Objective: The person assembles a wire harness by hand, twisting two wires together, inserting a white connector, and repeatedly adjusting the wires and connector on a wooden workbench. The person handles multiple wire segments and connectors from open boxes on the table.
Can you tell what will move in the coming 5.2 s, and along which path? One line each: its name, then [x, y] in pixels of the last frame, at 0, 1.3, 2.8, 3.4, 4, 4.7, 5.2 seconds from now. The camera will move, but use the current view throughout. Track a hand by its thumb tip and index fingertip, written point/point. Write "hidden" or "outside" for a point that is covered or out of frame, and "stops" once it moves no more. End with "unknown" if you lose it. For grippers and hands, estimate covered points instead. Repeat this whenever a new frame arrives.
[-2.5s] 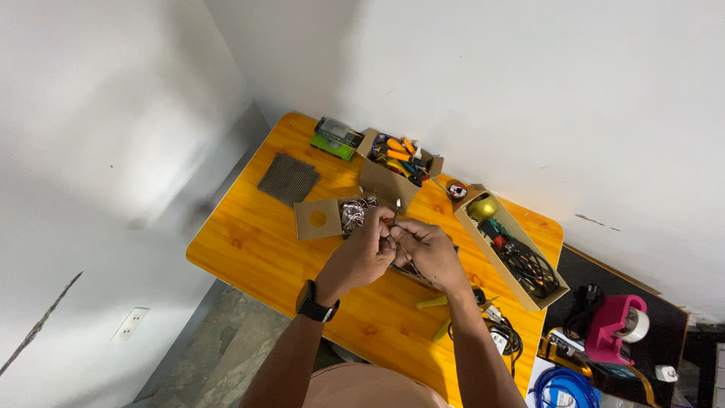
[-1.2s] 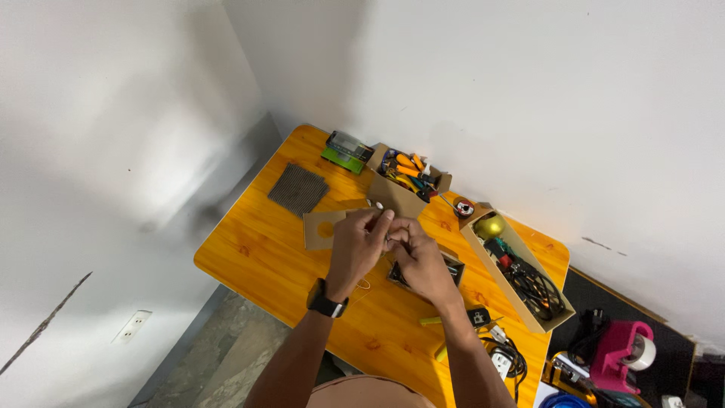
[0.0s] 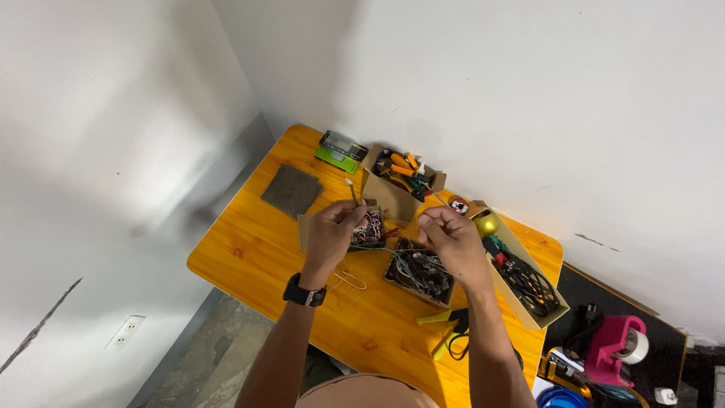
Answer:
twisted wire pair with white connector: [372, 236] [364, 207] [401, 214] [398, 204] [381, 200] [399, 211] [401, 214]
left hand: [361, 209]/[366, 207] [346, 192]/[351, 191] [396, 237]/[397, 234] [395, 212]/[391, 204] [372, 189]/[378, 195] [396, 210]/[390, 202] [399, 217]/[392, 207]
right hand: [423, 219]/[418, 224] [405, 261]/[400, 255] [402, 210]/[401, 214] [399, 209]/[408, 201] [405, 218]/[404, 216] [404, 217]/[409, 213] [406, 213]/[400, 216]

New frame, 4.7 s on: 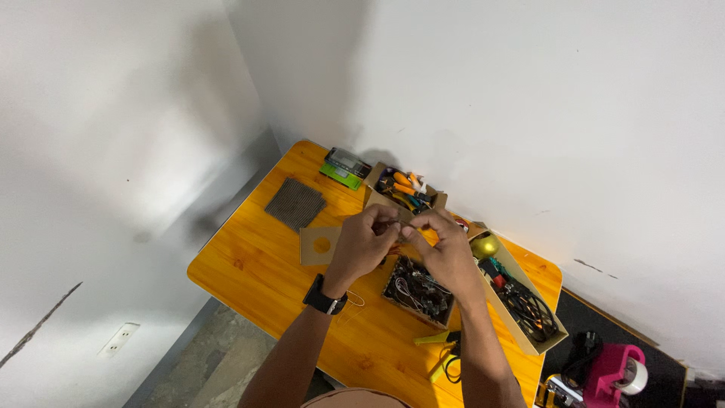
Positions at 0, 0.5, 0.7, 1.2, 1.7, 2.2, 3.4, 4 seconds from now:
twisted wire pair with white connector: [402, 226] [404, 229] [408, 229] [409, 222] [415, 212] [428, 204] [386, 222] [373, 212]
left hand: [399, 225]/[393, 216] [402, 231]/[396, 222] [396, 233]/[402, 233] [389, 230]/[388, 237] [359, 228]/[359, 220] [343, 232]/[341, 224] [382, 220]/[387, 215] [369, 209]/[373, 204]
right hand: [407, 232]/[412, 227] [409, 228]/[403, 230] [416, 219]/[411, 221] [422, 217]/[417, 216] [442, 206]/[438, 210] [454, 199]/[448, 197] [394, 232]/[386, 233] [391, 234]/[385, 227]

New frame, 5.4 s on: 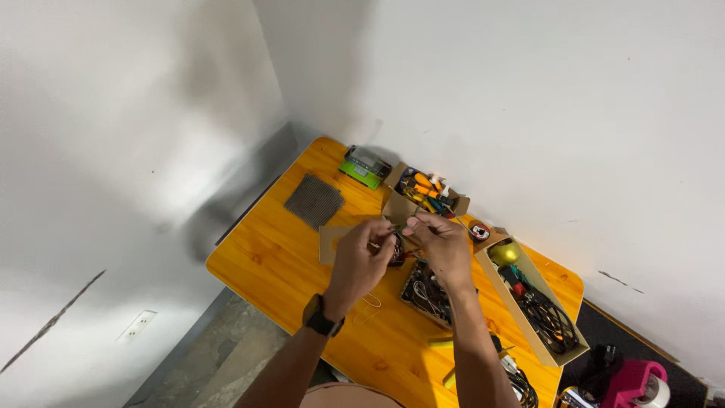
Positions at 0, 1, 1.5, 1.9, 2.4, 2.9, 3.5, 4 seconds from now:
twisted wire pair with white connector: [402, 224] [399, 228] [383, 217] [379, 216] [387, 220] [394, 219] [385, 214] [370, 207]
left hand: [389, 241]/[386, 231] [398, 236]/[396, 230] [375, 213]/[377, 212] [382, 213]/[383, 203] [389, 233]/[382, 202] [386, 231]/[382, 226] [380, 219]/[373, 210] [366, 207]/[369, 210]
right hand: [413, 221]/[410, 219] [399, 239]/[402, 232] [410, 232]/[408, 233] [389, 245]/[383, 240] [390, 231]/[386, 225] [407, 212]/[403, 214] [388, 219]/[388, 204] [384, 225]/[385, 214]

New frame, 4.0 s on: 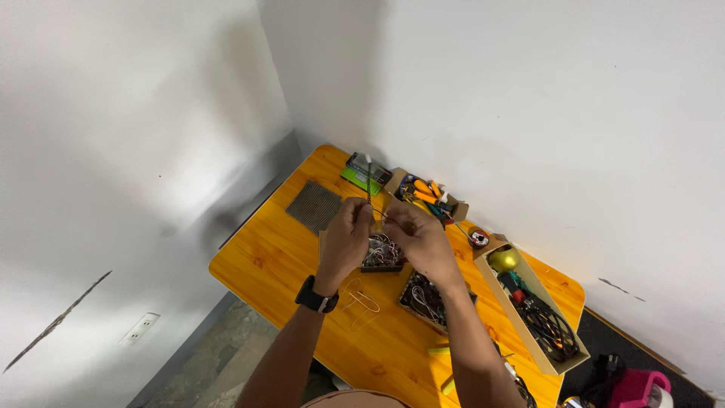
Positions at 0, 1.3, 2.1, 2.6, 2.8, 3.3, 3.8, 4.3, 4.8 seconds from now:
twisted wire pair with white connector: [373, 209] [438, 219] [442, 210] [408, 195] [396, 186] [390, 183] [403, 188] [405, 193] [412, 184]
left hand: [370, 208]/[372, 211] [429, 223]/[433, 212] [436, 219]/[439, 210] [374, 196]/[371, 187] [361, 202]/[351, 198] [328, 199]/[337, 196] [343, 187]/[349, 185] [356, 193]/[363, 192] [359, 220]/[365, 194]
right hand: [387, 225]/[388, 215] [434, 232]/[431, 232] [443, 216]/[438, 218] [412, 192]/[408, 206] [400, 183]/[397, 198] [396, 177]/[392, 189] [408, 181]/[400, 194] [399, 183]/[398, 199] [422, 181]/[415, 187]

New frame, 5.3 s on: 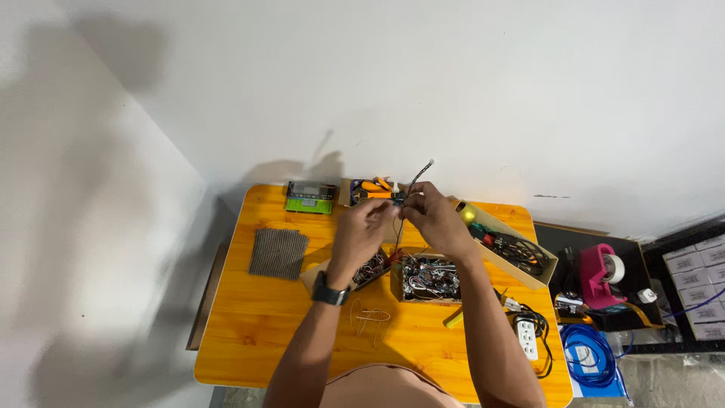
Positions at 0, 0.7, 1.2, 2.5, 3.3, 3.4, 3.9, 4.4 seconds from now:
twisted wire pair with white connector: [403, 204] [377, 207] [373, 202] [376, 215] [381, 212] [380, 209] [361, 208] [368, 201]
left hand: [394, 212]/[393, 204] [366, 204]/[373, 203] [373, 206]/[380, 211] [375, 222]/[378, 215] [385, 241]/[390, 237] [373, 226]/[377, 221] [362, 196]/[367, 216] [369, 209]/[373, 206]
right hand: [403, 209]/[407, 194] [389, 223]/[388, 217] [393, 211]/[392, 216] [384, 219]/[379, 213] [381, 214]/[379, 213] [383, 212]/[387, 204] [368, 223]/[366, 219] [373, 212]/[373, 216]

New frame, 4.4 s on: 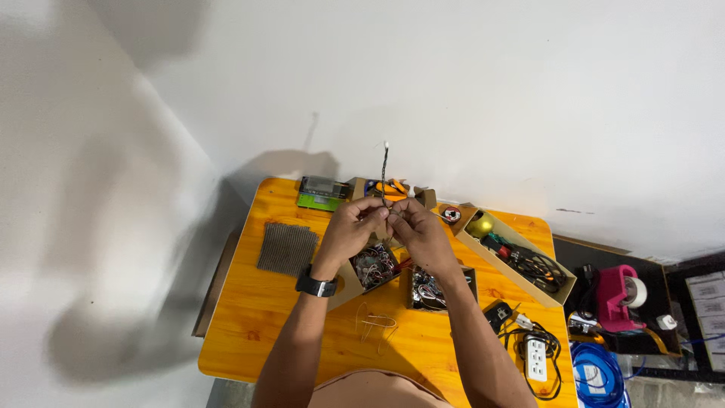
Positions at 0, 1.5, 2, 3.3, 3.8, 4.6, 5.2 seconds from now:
twisted wire pair with white connector: [385, 204] [396, 204] [404, 203] [376, 207] [380, 207] [398, 220] [388, 215]
left hand: [386, 212]/[390, 209] [384, 208]/[382, 202] [397, 224]/[400, 215] [378, 206]/[381, 209] [385, 211]/[383, 211] [390, 236]/[393, 228] [381, 231]/[386, 213]
right hand: [390, 215]/[389, 219] [396, 202]/[394, 212] [404, 208]/[401, 203] [393, 228]/[392, 226] [383, 233]/[382, 233] [403, 217]/[398, 226] [388, 224]/[387, 229]

